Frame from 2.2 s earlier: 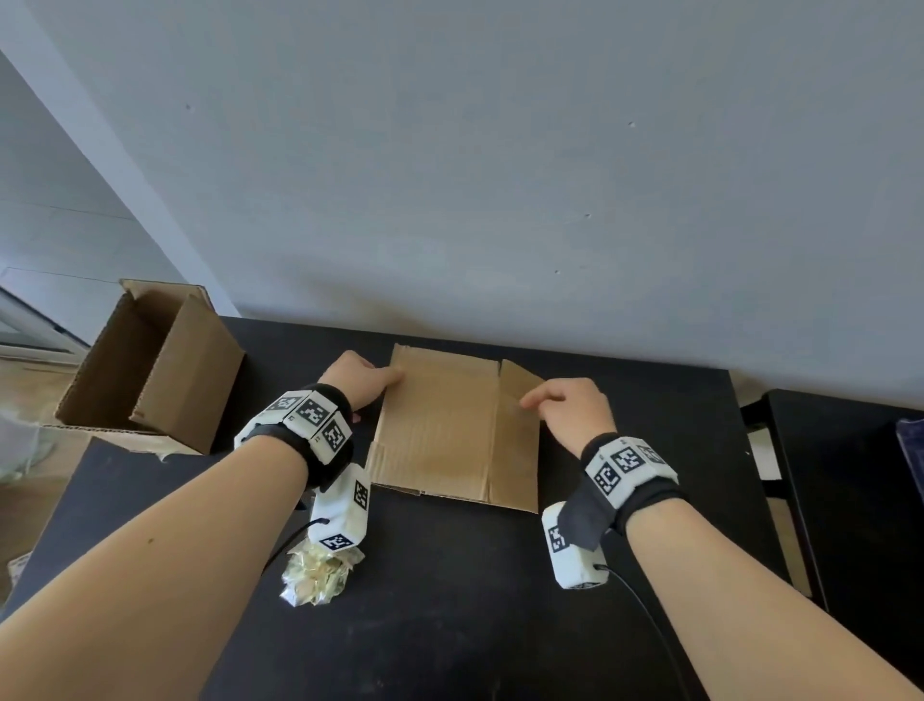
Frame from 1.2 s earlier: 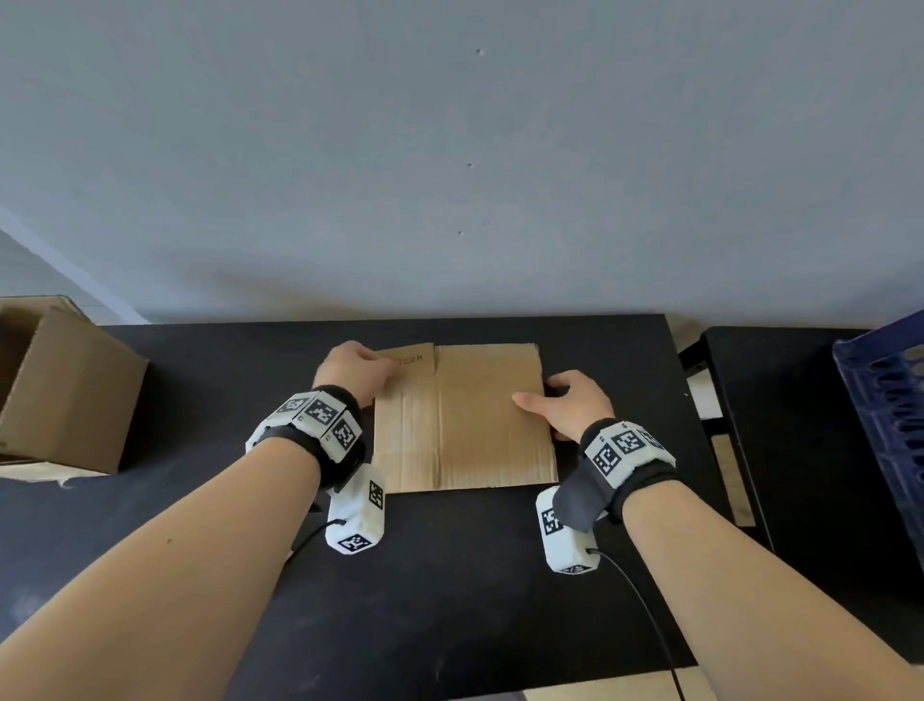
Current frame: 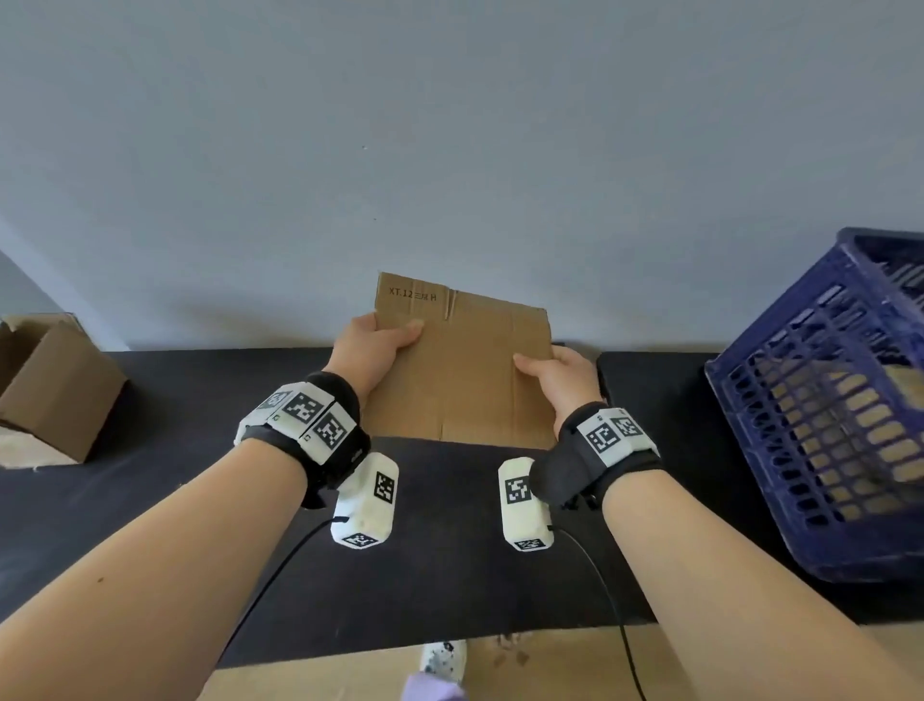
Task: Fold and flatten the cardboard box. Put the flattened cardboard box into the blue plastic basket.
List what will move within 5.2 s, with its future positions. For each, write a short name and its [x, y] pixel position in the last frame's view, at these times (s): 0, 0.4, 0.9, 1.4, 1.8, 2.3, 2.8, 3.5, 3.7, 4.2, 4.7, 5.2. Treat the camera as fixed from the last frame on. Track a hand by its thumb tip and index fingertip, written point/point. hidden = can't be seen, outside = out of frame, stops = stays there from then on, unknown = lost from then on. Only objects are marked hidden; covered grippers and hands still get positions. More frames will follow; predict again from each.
flattened brown cardboard box: [462, 364] [629, 460] outside outside outside outside outside outside outside outside outside outside
left hand: [426, 318]/[420, 322] [553, 343]/[534, 337] outside outside outside [903, 405]/[844, 386] [886, 423]/[847, 394] outside/[903, 429] outside/[891, 420] outside/[903, 393] outside outside
right hand: [516, 353]/[523, 348] [692, 407]/[699, 387] outside outside outside outside outside outside outside outside outside outside

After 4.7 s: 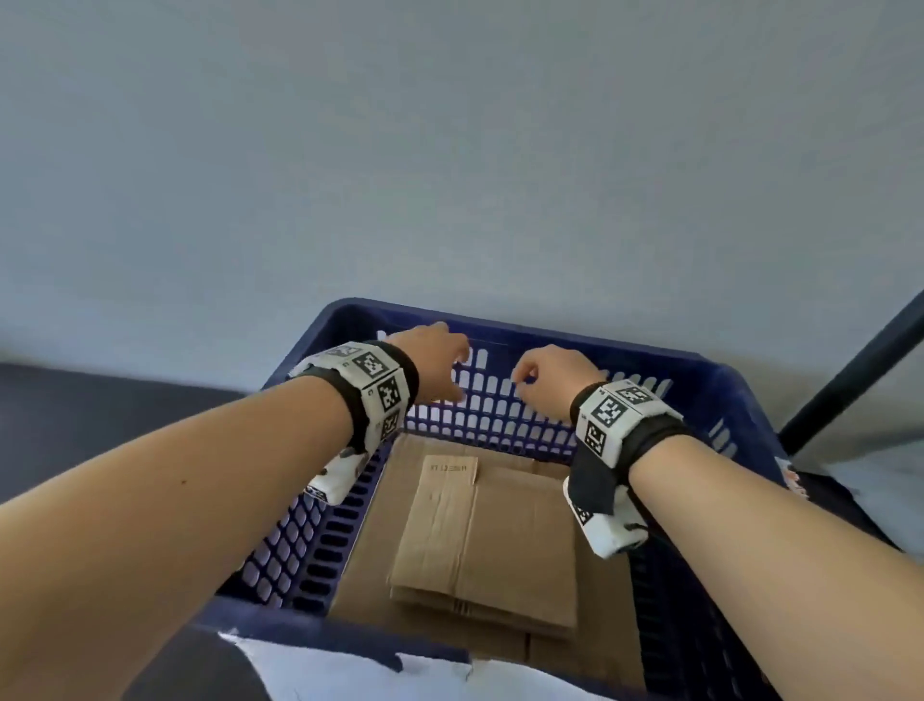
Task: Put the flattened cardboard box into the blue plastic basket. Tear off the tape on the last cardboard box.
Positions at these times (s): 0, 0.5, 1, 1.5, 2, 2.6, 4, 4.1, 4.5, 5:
left hand: [466, 390]/[466, 351] [249, 326]/[241, 260] outside outside outside outside outside outside outside outside
right hand: [520, 383]/[507, 377] [335, 328]/[329, 294] outside outside outside outside outside outside outside outside

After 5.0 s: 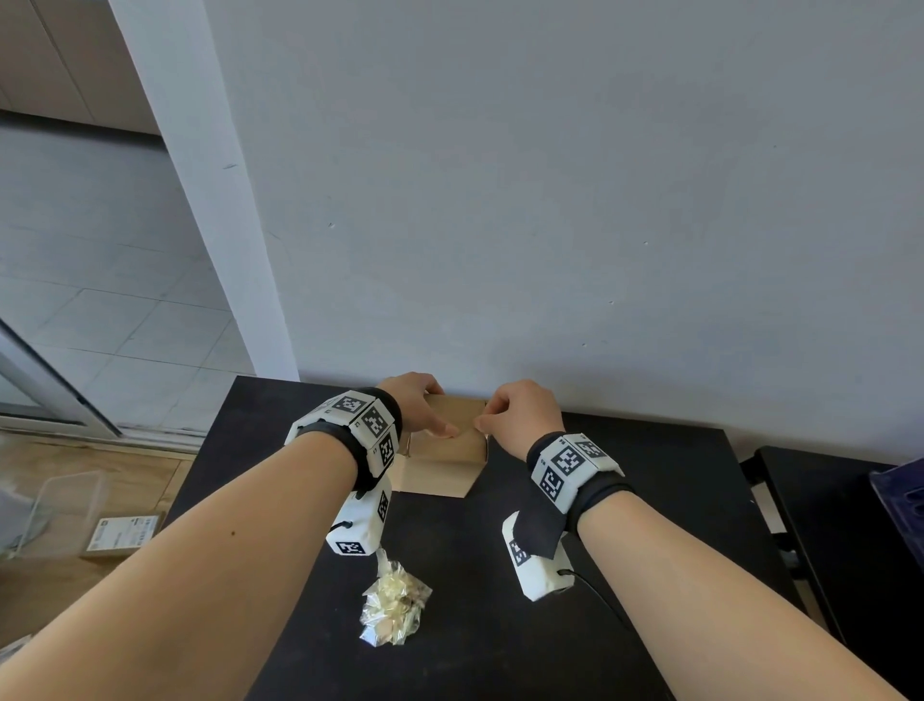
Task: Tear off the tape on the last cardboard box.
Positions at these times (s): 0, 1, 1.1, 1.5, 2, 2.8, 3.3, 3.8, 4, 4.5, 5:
small brown cardboard box: [439, 447] [443, 445] [443, 444] [483, 435] [483, 449] [480, 450] [469, 448] [449, 450] [437, 459] stops
strip of clear packing tape: hidden [496, 428] [496, 426] [514, 394] [507, 399] [520, 408] [511, 404] [462, 418] [434, 430] [424, 416] [431, 433]
left hand: [457, 432]/[440, 403] [457, 431]/[439, 402] [457, 432]/[440, 402] [510, 418]/[513, 358] [519, 437]/[510, 379] [511, 436]/[501, 385] [486, 428]/[479, 390] [456, 424]/[445, 390] [439, 438]/[416, 409] [435, 462]/[428, 404] [424, 491]/[432, 418]
right hand: [478, 421]/[484, 423] [500, 438]/[501, 428] [500, 435]/[500, 425] [520, 389]/[525, 387] [516, 391]/[517, 393] [545, 409]/[530, 418] [519, 412]/[525, 402] [470, 423]/[448, 414] [448, 434]/[439, 428] [435, 421]/[433, 436] [444, 426]/[428, 432]

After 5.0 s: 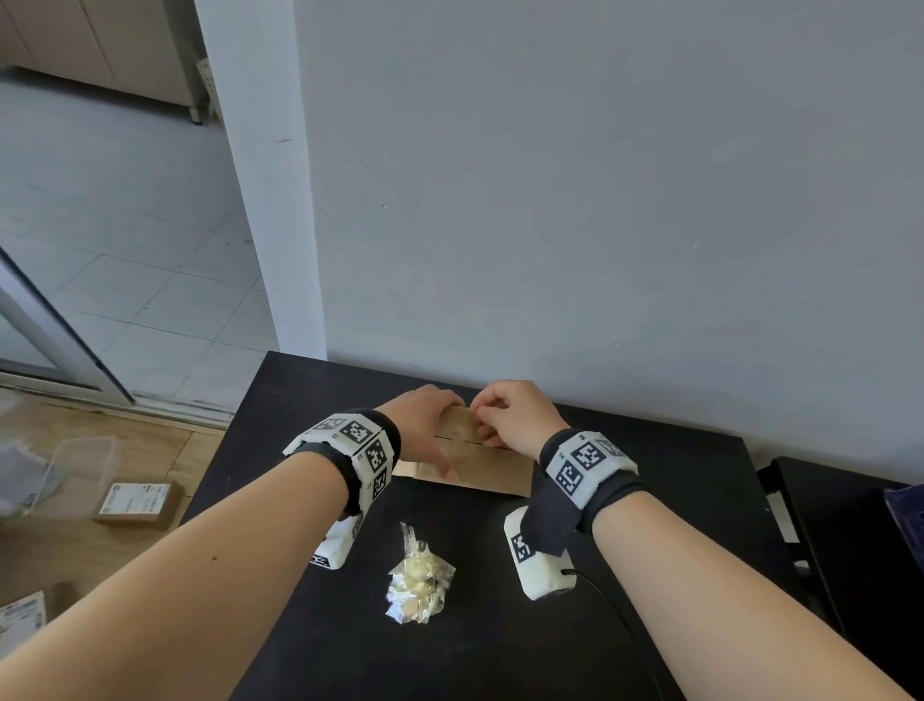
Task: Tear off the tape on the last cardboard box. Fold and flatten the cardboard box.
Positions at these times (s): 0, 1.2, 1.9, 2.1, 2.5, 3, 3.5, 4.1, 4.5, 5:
small brown cardboard box: [465, 451] [506, 399] [513, 396] [544, 399] [563, 401] [551, 399] [537, 423] [528, 432] stops
strip of clear packing tape: [468, 419] [555, 365] [615, 364] [627, 359] [608, 358] [620, 367] [636, 402] [506, 438] [414, 543] [415, 541]
left hand: [457, 476]/[464, 405] [496, 425]/[500, 348] [526, 428]/[526, 338] [532, 431]/[539, 339] [559, 425]/[561, 334] [534, 422]/[547, 335] [537, 448]/[552, 363] [465, 390]/[468, 367] [405, 445]/[411, 433] [409, 429]/[414, 422]
right hand: [480, 414]/[466, 418] [593, 354]/[591, 349] [664, 364]/[662, 355] [670, 362]/[673, 347] [594, 366]/[603, 353] [646, 377]/[629, 389] [645, 408]/[645, 410] [516, 448]/[522, 413] [426, 537]/[423, 537] [404, 489]/[427, 514]

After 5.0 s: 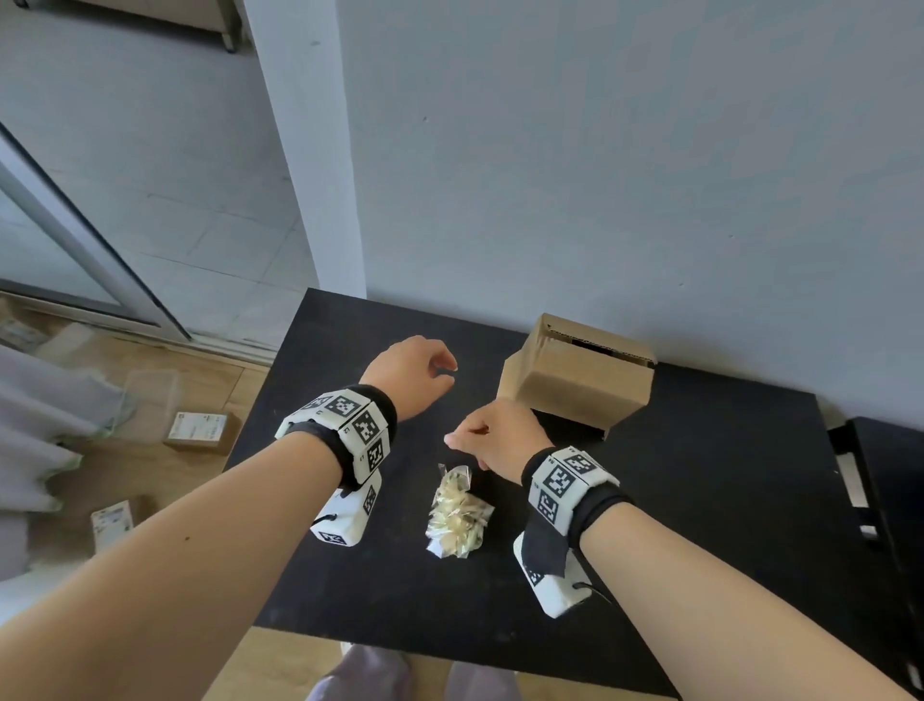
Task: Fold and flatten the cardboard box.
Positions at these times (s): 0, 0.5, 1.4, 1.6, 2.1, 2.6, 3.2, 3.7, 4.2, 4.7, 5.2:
small brown cardboard box: [579, 376] [579, 375] [626, 343] [623, 333] [635, 309] [660, 342] [649, 405] [589, 432] [577, 429] [582, 431] [629, 431]
left hand: [452, 370]/[457, 363] [546, 328]/[521, 329] [601, 282]/[581, 283] [584, 291]/[574, 271] [618, 318]/[579, 250] [593, 324]/[602, 265] [597, 411]/[595, 351] [575, 446]/[547, 382] [540, 427]/[534, 382] [542, 415]/[534, 361] [596, 381]/[583, 388]
right hand: [447, 430]/[469, 456] [654, 346]/[655, 344] [678, 290]/[685, 328] [668, 284]/[682, 315] [649, 310]/[687, 297] [724, 347]/[699, 311] [691, 418]/[654, 375] [628, 480]/[600, 416] [612, 447]/[586, 416] [620, 438]/[594, 412] [653, 401]/[675, 395]

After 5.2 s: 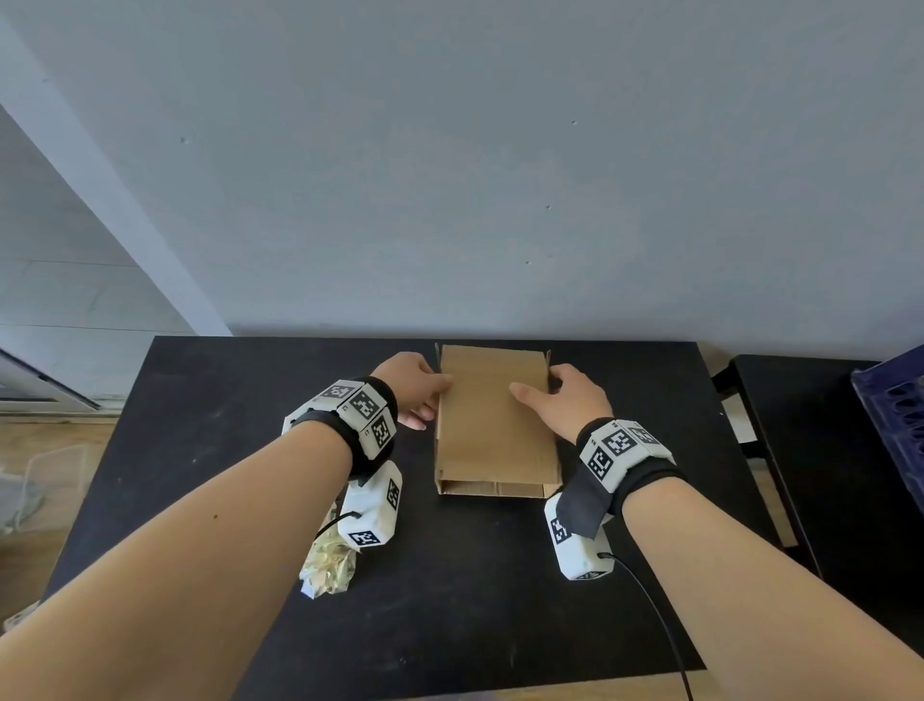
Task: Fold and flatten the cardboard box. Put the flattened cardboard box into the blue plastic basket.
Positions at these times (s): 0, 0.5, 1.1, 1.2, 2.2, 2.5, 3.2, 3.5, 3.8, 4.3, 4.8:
small brown cardboard box: [495, 421] [531, 437] [527, 440] [525, 438] [578, 403] [706, 437] outside outside outside outside outside
left hand: [452, 377]/[440, 387] [495, 426]/[507, 419] [490, 423]/[436, 384] [489, 422]/[436, 383] [546, 381]/[513, 360] [672, 402]/[622, 378] outside outside outside outside outside
right hand: [512, 386]/[544, 373] [570, 443]/[604, 408] [573, 445]/[604, 418] [572, 444]/[604, 416] [635, 417]/[649, 401] [792, 448]/[810, 432] outside outside outside outside outside

